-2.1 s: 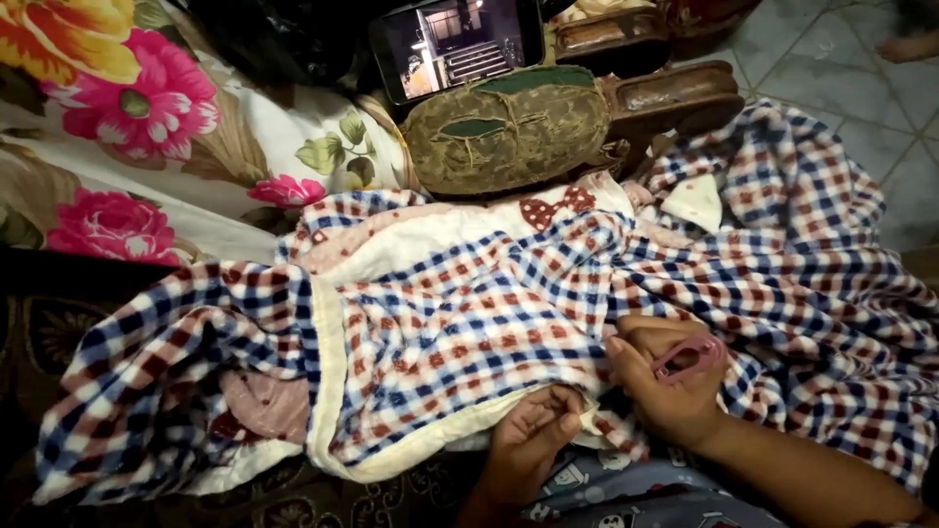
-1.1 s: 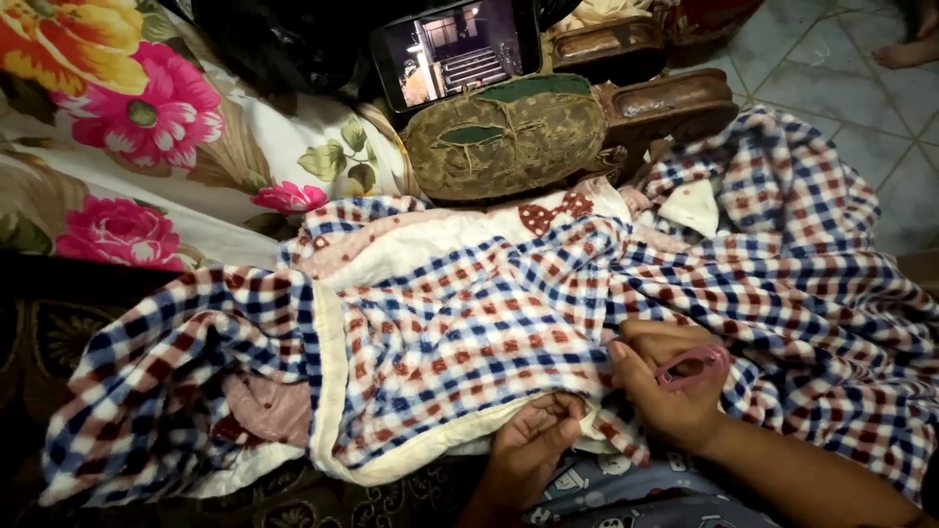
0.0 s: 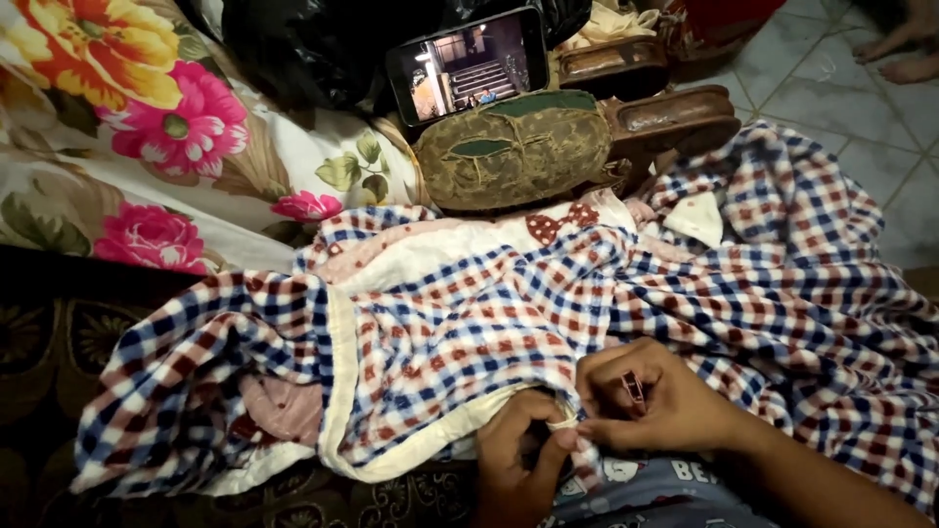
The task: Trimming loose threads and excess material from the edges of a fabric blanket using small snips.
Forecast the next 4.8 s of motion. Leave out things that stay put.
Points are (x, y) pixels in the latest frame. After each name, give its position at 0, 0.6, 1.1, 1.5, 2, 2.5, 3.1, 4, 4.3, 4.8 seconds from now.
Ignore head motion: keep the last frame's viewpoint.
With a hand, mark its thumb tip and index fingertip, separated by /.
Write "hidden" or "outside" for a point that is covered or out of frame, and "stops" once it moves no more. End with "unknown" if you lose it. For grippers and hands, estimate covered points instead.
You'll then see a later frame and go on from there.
red, white and blue checkered blanket: (514, 326) (514, 322) (522, 325) (520, 321) (539, 312) stops
pink thread snips: (632, 390) (655, 339) (575, 60) (545, 41) (531, 42) (660, 84) (642, 73) (537, 51) (544, 50) (563, 70)
black smartphone: (468, 67) (468, 67) (474, 68) (468, 63) (463, 57) (572, 50) (542, 63) (460, 69) (461, 67) (471, 71)
black plastic bag: (330, 41) (330, 41) (330, 41) (330, 41) (330, 41) outside outside outside stops
left hand: (572, 430)/(566, 430) (564, 432)/(566, 430) (580, 448)/(577, 448) (580, 447)/(578, 442) (363, 372)/(258, 373) (443, 12)/outside (385, 27)/(401, 23) (371, 106)/outside (387, 123)/(397, 26) (356, 110)/(354, 53)
right hand: (588, 436)/(646, 419) (603, 346)/(610, 386) (572, 98)/outside (566, 100)/outside (546, 58)/outside (635, 77)/outside (599, 101)/outside (542, 102)/outside (543, 97)/outside (559, 87)/outside

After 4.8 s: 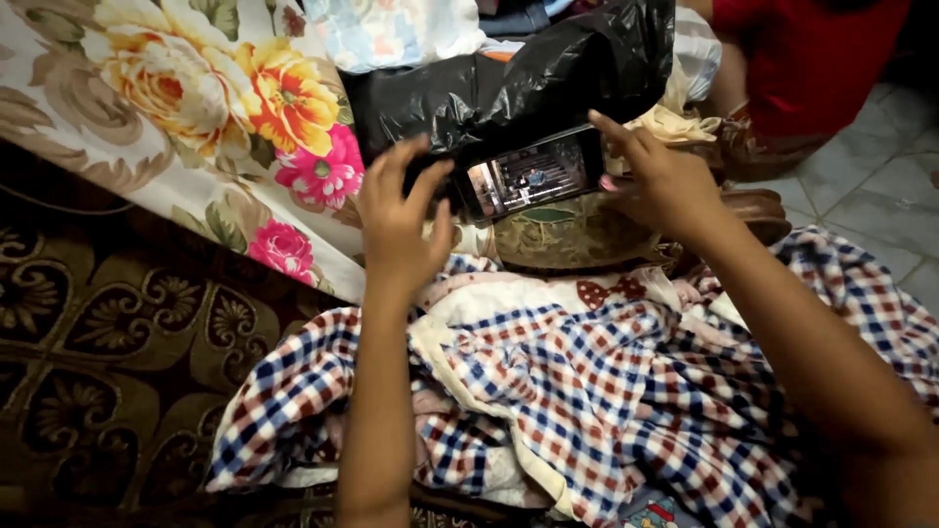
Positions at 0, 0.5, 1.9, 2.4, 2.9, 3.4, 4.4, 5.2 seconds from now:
red, white and blue checkered blanket: (572, 384) (561, 376) (538, 373) (544, 372) (553, 365) (557, 366) (553, 366) (550, 366)
pink thread snips: (610, 183) (649, 422) (532, 259) (503, 234) (478, 212) (482, 204) (479, 211) (487, 219)
left hand: (443, 203)/(450, 167) (580, 490)/(539, 426) (561, 466)/(563, 436) (561, 474)/(566, 446) (574, 471)/(577, 445) (580, 476)/(582, 450) (579, 473)/(582, 448) (574, 471)/(576, 440)
right hand: (606, 195)/(595, 115) (619, 454)/(624, 446) (522, 241)/(501, 211) (508, 182)/(481, 159) (481, 204)/(486, 177) (510, 224)/(484, 178) (499, 186)/(478, 156) (501, 206)/(476, 159)

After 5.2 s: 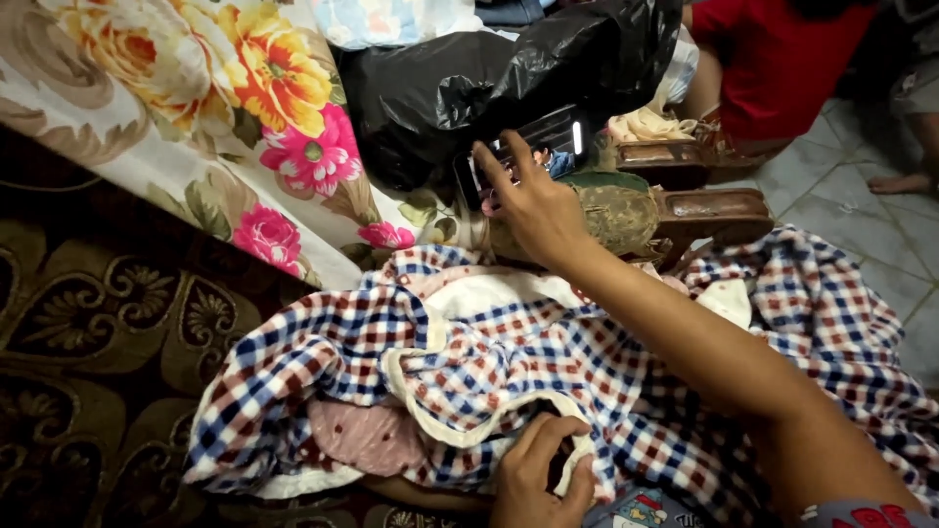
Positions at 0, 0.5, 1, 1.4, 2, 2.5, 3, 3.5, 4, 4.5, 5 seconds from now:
red, white and blue checkered blanket: (550, 359) (549, 351) (572, 367) (572, 367) (572, 367) (556, 370) (567, 359) (581, 356) (577, 354) stops
pink thread snips: (489, 204) (615, 266) (599, 142) (612, 178) (640, 195) (620, 455) (662, 429) (713, 423) (807, 415) (748, 378) (742, 378)
black smartphone: (525, 158) (525, 159) (523, 154) (541, 154) (541, 161) (547, 174) stops
left hand: (585, 467)/(586, 435) (580, 445)/(573, 434) (473, 208)/(454, 207) (481, 172)/(458, 177) (488, 170)/(449, 185) (578, 457)/(555, 394) (600, 460)/(569, 453) (646, 459)/(648, 464) (657, 473)/(657, 475) stops
right hand: (502, 192)/(482, 139) (602, 266)/(600, 236) (597, 168)/(596, 136) (608, 192)/(612, 144) (626, 214)/(629, 136) (617, 497)/(628, 453) (624, 462)/(634, 456) (678, 435)/(688, 442) (747, 403)/(749, 441) (695, 369)/(706, 411) (686, 371)/(702, 415)

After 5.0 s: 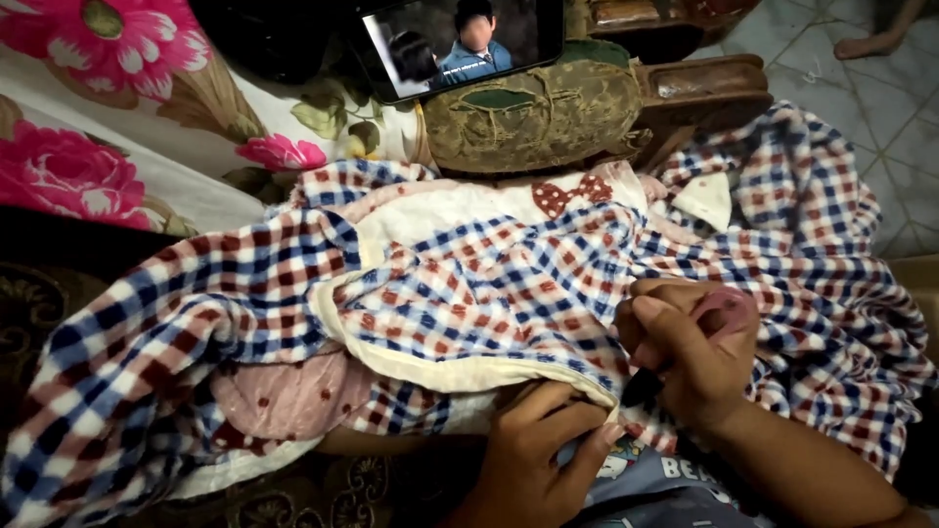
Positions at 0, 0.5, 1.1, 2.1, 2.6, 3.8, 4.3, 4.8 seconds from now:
pink thread snips: (719, 315) (708, 314) (719, 310) (717, 289) (655, 385) (773, 340) (749, 303) (728, 296)
left hand: (613, 437)/(615, 430) (617, 440)/(615, 433) (616, 440)/(616, 443) (614, 432)/(611, 441) (601, 425)/(585, 425) (606, 420)/(600, 419) (606, 419)/(600, 416) (613, 419)/(608, 416)
right hand: (650, 309)/(668, 362) (643, 307)/(669, 362) (651, 309)/(675, 364) (645, 317)/(707, 335) (621, 423)/(614, 403) (716, 341)/(719, 387) (689, 310)/(706, 366) (677, 296)/(687, 356)

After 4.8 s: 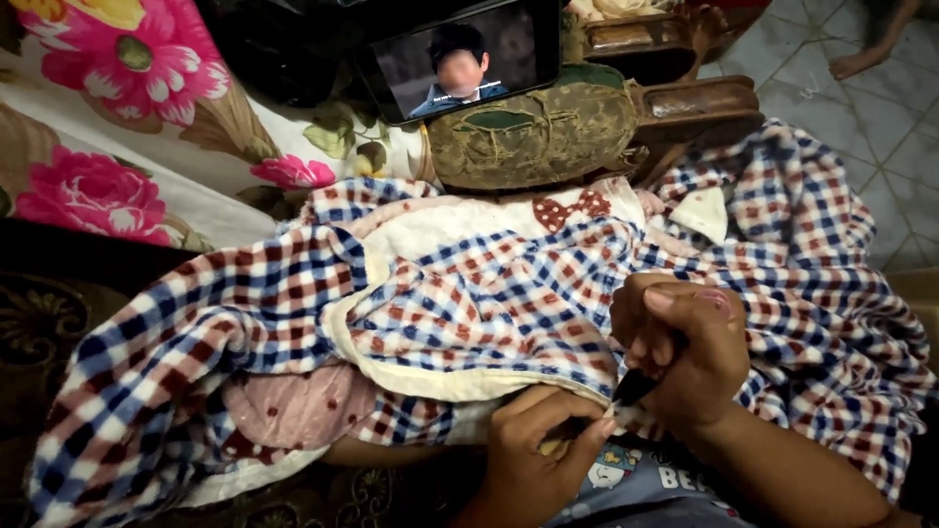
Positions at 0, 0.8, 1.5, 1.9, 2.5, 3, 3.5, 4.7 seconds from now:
pink thread snips: (712, 305) (682, 316) (698, 314) (671, 301) (669, 310) (700, 306) (632, 376) (695, 300)
left hand: (607, 426)/(602, 424) (614, 429)/(607, 423) (606, 427)/(605, 426) (606, 427)/(604, 420) (606, 426)/(606, 424) (595, 424)/(600, 421) (578, 411)/(580, 401) (581, 414)/(585, 403)
right hand: (663, 306)/(675, 363) (632, 314)/(659, 372) (648, 310)/(667, 369) (622, 301)/(655, 357) (620, 309)/(651, 367) (647, 303)/(673, 362) (621, 410)/(599, 380) (641, 290)/(659, 339)

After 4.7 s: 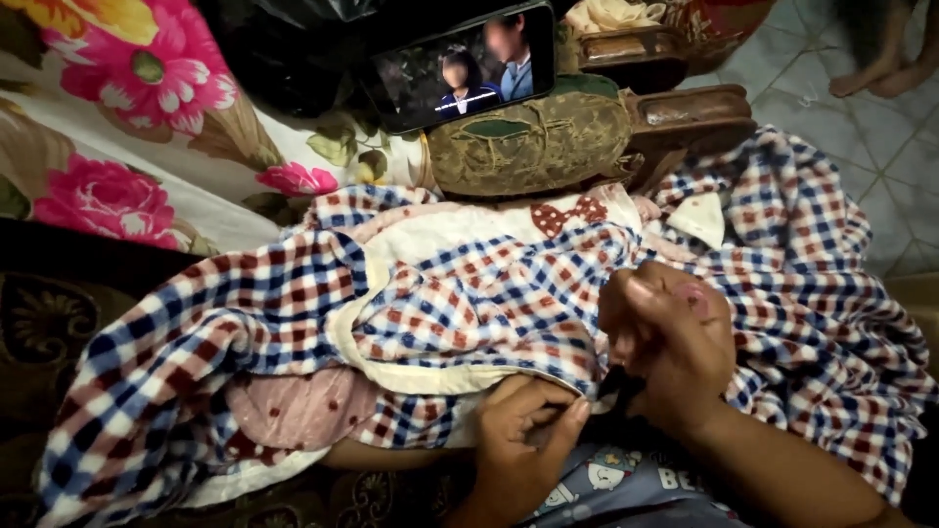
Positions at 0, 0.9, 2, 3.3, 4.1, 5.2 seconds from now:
red, white and blue checkered blanket: (511, 311) (509, 312) (513, 313) (569, 298) (565, 350) (408, 313)
pink thread snips: (691, 301) (657, 312) (680, 301) (690, 396) (652, 412) (479, 399)
left hand: (582, 414)/(586, 404) (589, 415)/(585, 410) (587, 412)/(592, 413) (488, 408)/(492, 392) (507, 468)/(513, 464) (312, 421)/(249, 363)
right hand: (639, 291)/(657, 338) (609, 303)/(628, 350) (633, 287)/(649, 337) (644, 373)/(619, 340) (571, 434)/(616, 400) (443, 419)/(459, 410)

